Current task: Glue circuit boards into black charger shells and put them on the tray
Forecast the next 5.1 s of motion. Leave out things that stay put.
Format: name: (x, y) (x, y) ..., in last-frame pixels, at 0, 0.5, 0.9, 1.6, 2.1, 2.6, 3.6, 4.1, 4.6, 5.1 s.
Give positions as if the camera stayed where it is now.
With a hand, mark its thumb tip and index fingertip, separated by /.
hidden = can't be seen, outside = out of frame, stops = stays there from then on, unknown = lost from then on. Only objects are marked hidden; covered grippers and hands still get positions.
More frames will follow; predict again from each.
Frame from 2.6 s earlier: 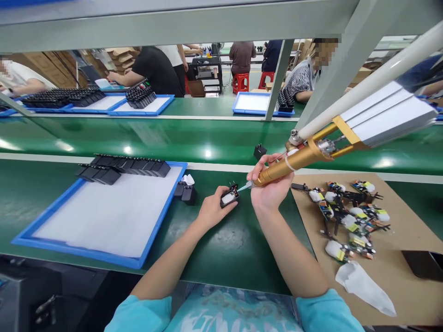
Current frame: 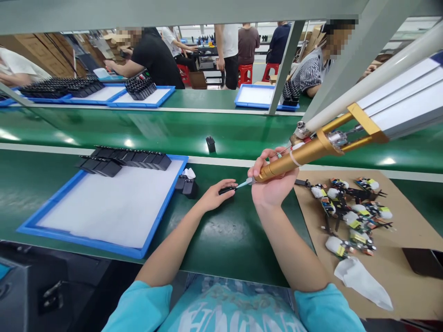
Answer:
black charger shell: (227, 190) (231, 191) (227, 196) (221, 194) (198, 188) stops
black charger shell: (210, 145) (210, 145) (210, 145) (210, 145) hidden hidden (227, 201) (233, 205) (229, 205) (225, 193)
left hand: (234, 193)/(235, 183) (229, 194)/(238, 182) (234, 196)/(237, 191) (228, 196)/(231, 186) (185, 145)/(172, 132) unknown
right hand: (293, 157)/(278, 152) (294, 157)/(278, 152) (294, 155)/(279, 150) (294, 155)/(280, 150) (295, 154)/(283, 149) (298, 152)/(284, 145) (296, 154)/(281, 149) (294, 154)/(280, 149) (290, 158)/(278, 152) (295, 159)/(277, 153)

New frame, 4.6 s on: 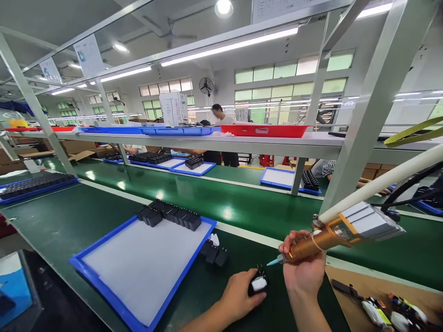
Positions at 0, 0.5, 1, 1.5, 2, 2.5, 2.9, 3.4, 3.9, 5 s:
black charger shell: (258, 284) (255, 268) (255, 263) (255, 264) (264, 273) (262, 272) (254, 271) (257, 271) (255, 276) (233, 262)
left hand: (268, 302)/(263, 278) (259, 281)/(256, 263) (258, 277)/(256, 258) (258, 277)/(255, 257) (268, 286)/(265, 265) (267, 284)/(263, 263) (258, 284)/(257, 266) (258, 276)/(266, 265) (261, 281)/(264, 272) (235, 271)/(221, 243)

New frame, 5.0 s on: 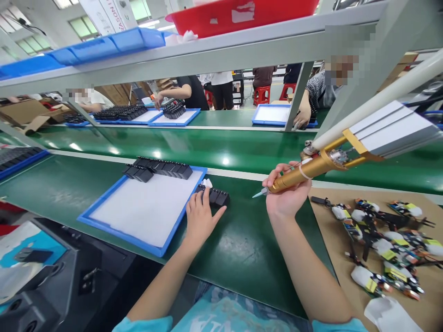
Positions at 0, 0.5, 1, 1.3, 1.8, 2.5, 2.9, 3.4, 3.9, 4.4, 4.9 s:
black charger shell: (215, 196) (217, 195) (214, 196) (201, 206) (194, 211) (197, 218) (199, 219) (197, 218) (185, 215) (150, 176) (149, 177)
black charger shell: (223, 199) (227, 200) (222, 196) (213, 203) (207, 207) (210, 212) (209, 211) (208, 211) (196, 208) (158, 176) (157, 177)
black charger shell: hidden hidden (202, 196) (183, 209) (175, 216) (177, 228) (178, 230) (176, 228) (166, 224) (155, 196) (149, 182)
left hand: (225, 205)/(209, 186) (237, 206)/(219, 182) (205, 192)/(213, 179) (169, 200)/(199, 181) (160, 207)/(194, 186) (161, 224)/(192, 190) (166, 230)/(193, 190) (165, 226)/(192, 191) (158, 222)/(182, 193) (167, 179)/(157, 168) (164, 180)/(137, 172)
right hand: (307, 172)/(293, 166) (307, 171)/(292, 165) (307, 171)/(294, 165) (307, 171)/(294, 164) (311, 171)/(295, 166) (311, 171)/(295, 166) (312, 171)/(295, 166) (311, 171)/(295, 166) (310, 171)/(295, 166) (311, 172)/(292, 167) (315, 173)/(293, 168)

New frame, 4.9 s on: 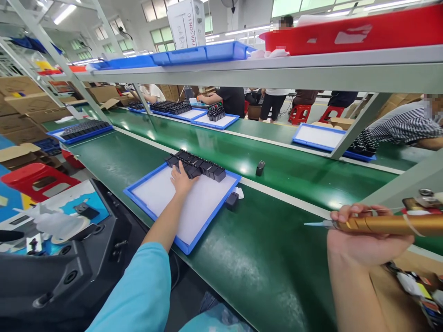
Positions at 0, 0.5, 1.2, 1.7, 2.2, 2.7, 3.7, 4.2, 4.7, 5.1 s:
gold glue dispenser gun: (412, 224) (419, 223) (420, 221) (418, 221) (418, 221) (418, 226) (419, 231) (422, 237) (420, 232) (416, 226)
black charger shell: (192, 176) (186, 166) stops
black charger shell: (260, 169) (260, 169) (261, 163) (294, 235) (293, 235) (289, 228) (288, 226) (299, 235) (292, 228) (283, 228)
left hand: (198, 177)/(179, 163) (199, 178)/(189, 181) (255, 166)/(251, 161) (283, 241)/(286, 226) (277, 224)/(279, 217) (282, 235)/(281, 219) (284, 233)/(282, 218) (295, 244)/(291, 224) (289, 239)/(286, 222) (285, 235)/(286, 222)
right hand: (414, 229)/(374, 212) (403, 221)/(375, 209) (403, 221)/(374, 213) (404, 223)/(373, 214) (404, 223)/(376, 210) (398, 224)/(370, 209) (399, 228)/(367, 211) (399, 231)/(360, 223) (399, 229)/(368, 212) (401, 225)/(374, 210)

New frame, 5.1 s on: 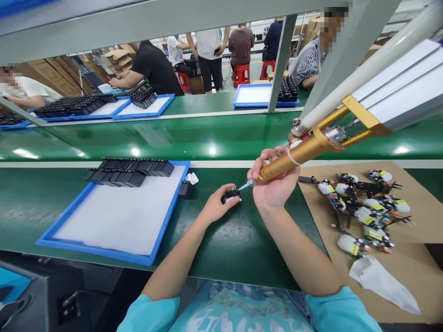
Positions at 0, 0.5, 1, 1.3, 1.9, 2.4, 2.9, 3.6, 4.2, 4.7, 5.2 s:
gold glue dispenser gun: (303, 152) (312, 151) (311, 149) (310, 150) (301, 153) (312, 150) (316, 146) (306, 148) (309, 148) (308, 148) (302, 147)
black charger shell: (185, 189) (185, 189) (185, 189) (185, 189) (185, 188) (215, 191) (227, 194) (230, 198) (235, 201) (210, 190) (195, 195)
black charger shell: (230, 196) (235, 198) (234, 204) (225, 199) (207, 189) (207, 189) (207, 189) (207, 189) (207, 189) (217, 189) (210, 192)
left hand: (237, 200)/(237, 187) (235, 202)/(242, 188) (243, 206)/(240, 194) (242, 204)/(240, 192) (194, 184)/(183, 173) (218, 195)/(217, 177) (234, 192)/(239, 189) (234, 199)/(238, 189) (242, 206)/(241, 194) (221, 192)/(214, 173) (176, 182)/(205, 168)

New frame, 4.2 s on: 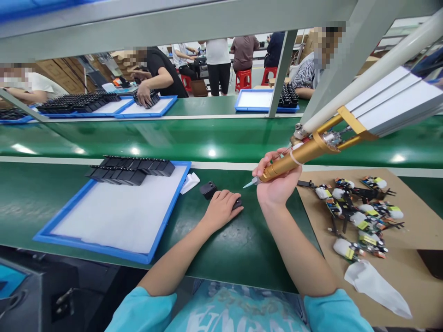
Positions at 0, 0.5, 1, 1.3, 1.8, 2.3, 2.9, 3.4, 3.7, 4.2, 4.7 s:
gold glue dispenser gun: (306, 152) (305, 152) (299, 151) (296, 150) (296, 151) (296, 151) (305, 149) (325, 150) (343, 155) (292, 170) (292, 170)
black charger shell: (235, 202) (209, 191) (195, 195) (190, 200) (191, 201) (199, 197) (213, 192) (211, 197) (209, 213) (226, 234) (229, 233)
black charger shell: (208, 190) (217, 190) (210, 192) (205, 195) (207, 195) (212, 190) (222, 193) (222, 198) stops
left hand: (241, 207)/(240, 196) (221, 193)/(214, 174) (178, 181)/(206, 169) (176, 187)/(201, 169) (177, 190)/(202, 170) (189, 191)/(204, 171) (227, 194)/(218, 178) (214, 207)/(216, 184) (214, 226)/(214, 202) (230, 246)/(228, 217) (222, 227)/(230, 220)
right hand: (297, 157)/(280, 152) (297, 156)/(281, 153) (299, 155)/(283, 151) (300, 155)/(285, 151) (301, 154)/(286, 151) (302, 155)/(287, 151) (308, 153)/(293, 149) (331, 157)/(317, 152) (330, 168)/(331, 164) (233, 238)/(230, 226) (231, 238)/(230, 226)

